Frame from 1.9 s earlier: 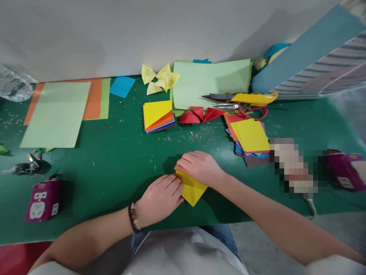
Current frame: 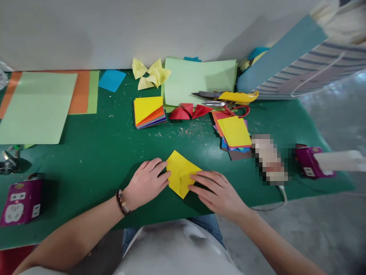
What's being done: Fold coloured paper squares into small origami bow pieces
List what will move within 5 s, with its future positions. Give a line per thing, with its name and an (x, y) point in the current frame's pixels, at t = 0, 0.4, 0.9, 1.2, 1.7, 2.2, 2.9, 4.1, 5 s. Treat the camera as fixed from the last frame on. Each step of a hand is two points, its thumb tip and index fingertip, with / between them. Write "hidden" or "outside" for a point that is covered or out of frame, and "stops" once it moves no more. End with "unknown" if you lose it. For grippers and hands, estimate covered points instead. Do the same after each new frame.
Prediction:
yellow origami paper square: (182, 173) (182, 172) (180, 168) (179, 168) (178, 165) stops
left hand: (169, 180)/(171, 175) (168, 182)/(173, 181) (168, 182)/(172, 180) (166, 185)/(174, 181) (169, 188)/(175, 180) (170, 188)/(175, 182) (171, 190)/(178, 179) (172, 187)/(179, 181) (170, 186)/(178, 172)
right hand: (199, 190)/(189, 189) (187, 196)/(185, 186) (191, 184)/(185, 183) (189, 183)/(185, 182) (184, 172)/(186, 177) (185, 172)/(186, 177) (184, 172)/(184, 174) (189, 172)/(189, 176) (183, 177)/(182, 182)

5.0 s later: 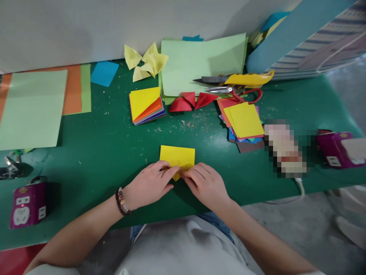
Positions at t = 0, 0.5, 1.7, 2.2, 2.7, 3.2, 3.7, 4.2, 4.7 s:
left hand: (172, 184)/(179, 169) (172, 184)/(179, 170) (174, 186)/(180, 180) (175, 185)/(180, 180) (171, 187)/(181, 166) (171, 184)/(181, 166) (164, 173)/(173, 174) (167, 173)/(171, 169) (172, 181)/(171, 169)
right hand: (184, 174)/(184, 179) (182, 176)/(179, 180) (198, 164)/(198, 171) (195, 165)/(195, 172) (193, 167)/(193, 172) (177, 182)/(177, 187) (197, 169)/(186, 168) (190, 179)/(183, 175) (186, 181)/(181, 173)

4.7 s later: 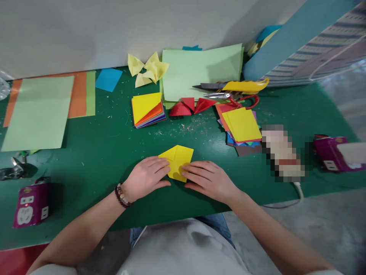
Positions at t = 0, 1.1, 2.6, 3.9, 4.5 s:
left hand: (172, 183)/(172, 171) (168, 177)/(176, 175) (169, 180)/(175, 177) (168, 176)/(176, 167) (165, 176)/(175, 166)
right hand: (187, 184)/(181, 175) (180, 166)/(183, 169) (179, 163)/(183, 163) (180, 171)/(180, 176) (177, 170)/(180, 175)

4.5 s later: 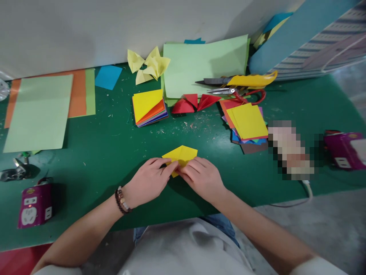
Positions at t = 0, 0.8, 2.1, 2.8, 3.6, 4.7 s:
left hand: (168, 175)/(178, 165) (174, 172)/(178, 166) (174, 177)/(182, 174) stops
right hand: (180, 169)/(183, 174) (184, 172)/(188, 179) (189, 165)/(191, 164) (190, 167)/(192, 164) (190, 163)/(195, 165) (201, 162)/(203, 171)

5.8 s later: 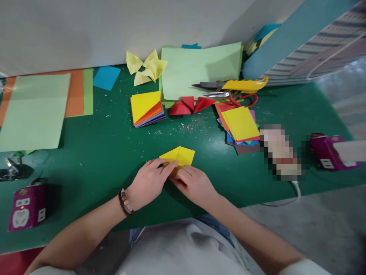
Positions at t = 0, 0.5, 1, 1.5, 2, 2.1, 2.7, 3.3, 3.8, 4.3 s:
yellow origami paper square: (178, 160) (178, 160) (178, 160) (176, 168) (176, 168) (176, 168) (176, 167) (175, 164) stops
left hand: (166, 174)/(177, 163) (167, 174)/(176, 166) (169, 175)/(176, 167) (161, 171)/(171, 173) (171, 179)/(171, 173) (171, 178)/(171, 173) (172, 179)/(174, 169) (172, 179)/(172, 179) (170, 190)/(178, 179) (168, 191)/(175, 181)
right hand: (176, 175)/(178, 181) (176, 175)/(178, 182) (175, 178)/(178, 184) (195, 172)/(184, 169) (189, 181)/(182, 180) (189, 181)/(183, 180) (189, 180)/(183, 178) (181, 173)/(184, 169) (179, 168)/(184, 168) (177, 167)/(182, 169)

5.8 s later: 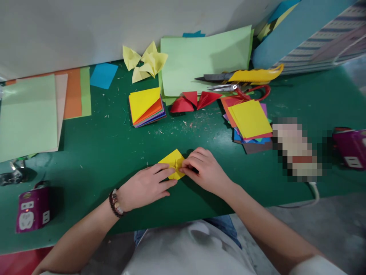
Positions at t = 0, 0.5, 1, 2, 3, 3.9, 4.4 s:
left hand: (169, 194)/(177, 182) (170, 194)/(178, 180) (170, 194)/(178, 180) (168, 194)/(177, 183) (170, 194)/(175, 183) (168, 195)/(176, 173) (171, 197)/(175, 184)
right hand: (181, 167)/(185, 170) (180, 166)/(182, 168) (181, 168)/(184, 170) (181, 167)/(183, 169) (184, 175)/(183, 176) (178, 182)/(178, 187) (187, 177)/(188, 181)

